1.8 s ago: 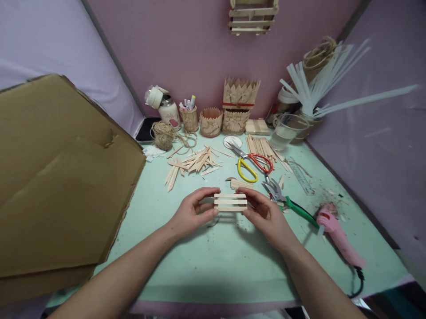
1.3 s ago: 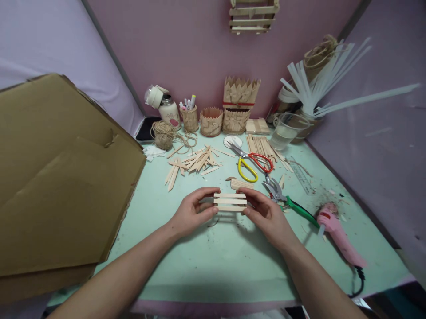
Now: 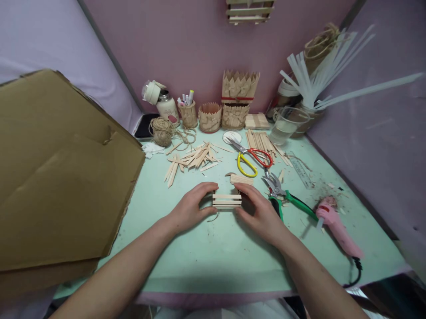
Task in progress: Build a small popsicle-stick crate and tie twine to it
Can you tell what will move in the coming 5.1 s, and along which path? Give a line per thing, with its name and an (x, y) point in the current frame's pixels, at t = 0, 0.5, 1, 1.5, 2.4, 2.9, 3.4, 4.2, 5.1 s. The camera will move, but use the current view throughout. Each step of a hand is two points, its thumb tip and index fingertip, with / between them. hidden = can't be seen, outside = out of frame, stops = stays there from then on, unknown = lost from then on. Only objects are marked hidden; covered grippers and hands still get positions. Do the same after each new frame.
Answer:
right hand: (239, 206)/(232, 185) (242, 209)/(234, 184) (241, 207)/(234, 185) (240, 207)/(234, 186) (240, 205)/(233, 189) (239, 206)/(234, 188) (239, 205)/(233, 188) (240, 210)/(233, 187) (235, 216)/(233, 187)

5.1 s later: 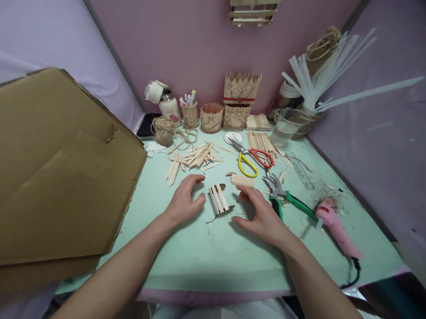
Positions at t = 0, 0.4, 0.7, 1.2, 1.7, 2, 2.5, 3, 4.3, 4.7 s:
small popsicle-stick crate: (220, 199) (220, 197) (220, 197) (219, 191) stops
short popsicle stick: hidden hidden hidden hidden hidden hidden (244, 179) (249, 181) (226, 221) (229, 227)
left hand: (202, 195)/(206, 179) (226, 216)/(220, 177) (221, 210)/(219, 176) (198, 187)/(201, 167) (204, 193)/(203, 180) (213, 202)/(210, 182) (212, 202)/(212, 183) (213, 204)/(211, 180) (230, 221)/(227, 219) (232, 227)/(230, 224)
right hand: (235, 215)/(234, 186) (233, 214)/(232, 181) (232, 215)/(232, 179) (232, 214)/(235, 179) (258, 192)/(257, 183) (260, 186)/(257, 186) (254, 185)/(255, 191) (260, 185)/(259, 191) (297, 229)/(298, 219) (322, 225)/(332, 221)

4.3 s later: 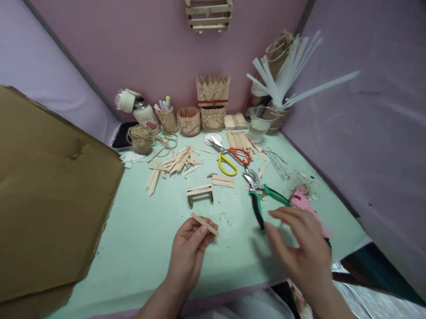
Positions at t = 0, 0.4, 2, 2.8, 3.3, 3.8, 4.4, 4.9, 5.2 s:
pink hot glue gun: (303, 202) (306, 209) (260, 236) (257, 236) (259, 233) (259, 239) (258, 245) (258, 243) (260, 241)
short popsicle stick: (205, 224) (207, 230) (210, 235) (211, 234) (212, 235) (199, 223) stops
left hand: (207, 224)/(206, 222) (209, 230)/(209, 227) (212, 238)/(214, 233) (214, 238)/(214, 233) (214, 237)/(215, 234) (199, 225)/(199, 220) stops
right hand: (269, 223)/(269, 213) (298, 213)/(307, 208) (266, 244)/(262, 257) (267, 243)/(259, 254) (265, 241)/(258, 243) unknown

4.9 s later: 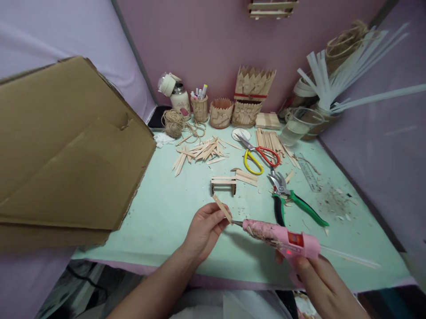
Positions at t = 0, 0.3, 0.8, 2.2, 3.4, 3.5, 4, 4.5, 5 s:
pink hot glue gun: (285, 241) (285, 241) (345, 220) (340, 229) stops
short popsicle stick: (222, 209) (224, 210) (223, 209) (222, 187) (220, 187) (220, 187) (220, 187) (225, 188) (225, 187)
left hand: (225, 210)/(224, 206) (227, 212)/(224, 208) (227, 211)/(226, 211) (218, 196)/(222, 159) (216, 195)/(219, 175) (217, 195)/(218, 175) (216, 185)/(217, 176) stops
right hand: (295, 253)/(277, 255) (290, 253)/(276, 249) (338, 227)/(337, 235) (232, 185)/(231, 188) (226, 186)/(226, 187) (226, 186)/(226, 187) (225, 185)/(225, 186) (240, 189)/(242, 187) (237, 187)/(237, 190)

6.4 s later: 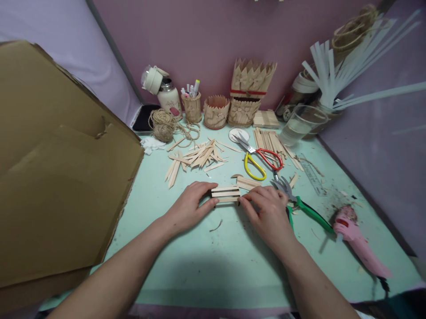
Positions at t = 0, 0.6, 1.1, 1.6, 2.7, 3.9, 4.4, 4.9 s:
left hand: (217, 198)/(219, 186) (218, 209)/(218, 184) (220, 209)/(216, 182) (215, 196)/(216, 184) (216, 197)/(217, 184) (217, 198)/(217, 184) (199, 178)/(202, 173) (198, 176)/(202, 174)
right hand: (241, 196)/(242, 203) (246, 196)/(245, 203) (246, 197)/(243, 202) (241, 197)/(240, 201) (239, 196)/(240, 203) (239, 197)/(240, 202) (268, 187)/(263, 185) (262, 191)/(259, 194)

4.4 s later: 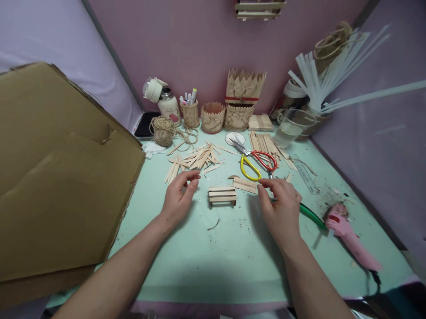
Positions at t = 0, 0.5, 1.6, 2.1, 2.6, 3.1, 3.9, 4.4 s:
pink hot glue gun: (347, 235) (347, 235) (347, 235) (347, 235) (347, 235) (339, 225) (326, 243) (314, 258)
short popsicle stick: (246, 182) (246, 182) (255, 175) (251, 223) (241, 228) (246, 236) (253, 245) (253, 246)
left hand: (196, 179)/(200, 174) (195, 177)/(199, 176) (190, 175)/(193, 173) (258, 242)/(249, 225) (250, 232)/(242, 225) (253, 237)/(247, 232) (259, 249)/(254, 242) (259, 250)/(254, 243)
right hand: (261, 186)/(257, 184) (257, 190)/(255, 193) (266, 184)/(260, 185) (270, 239)/(266, 234) (297, 240)/(287, 234) (330, 230)/(337, 224) unknown

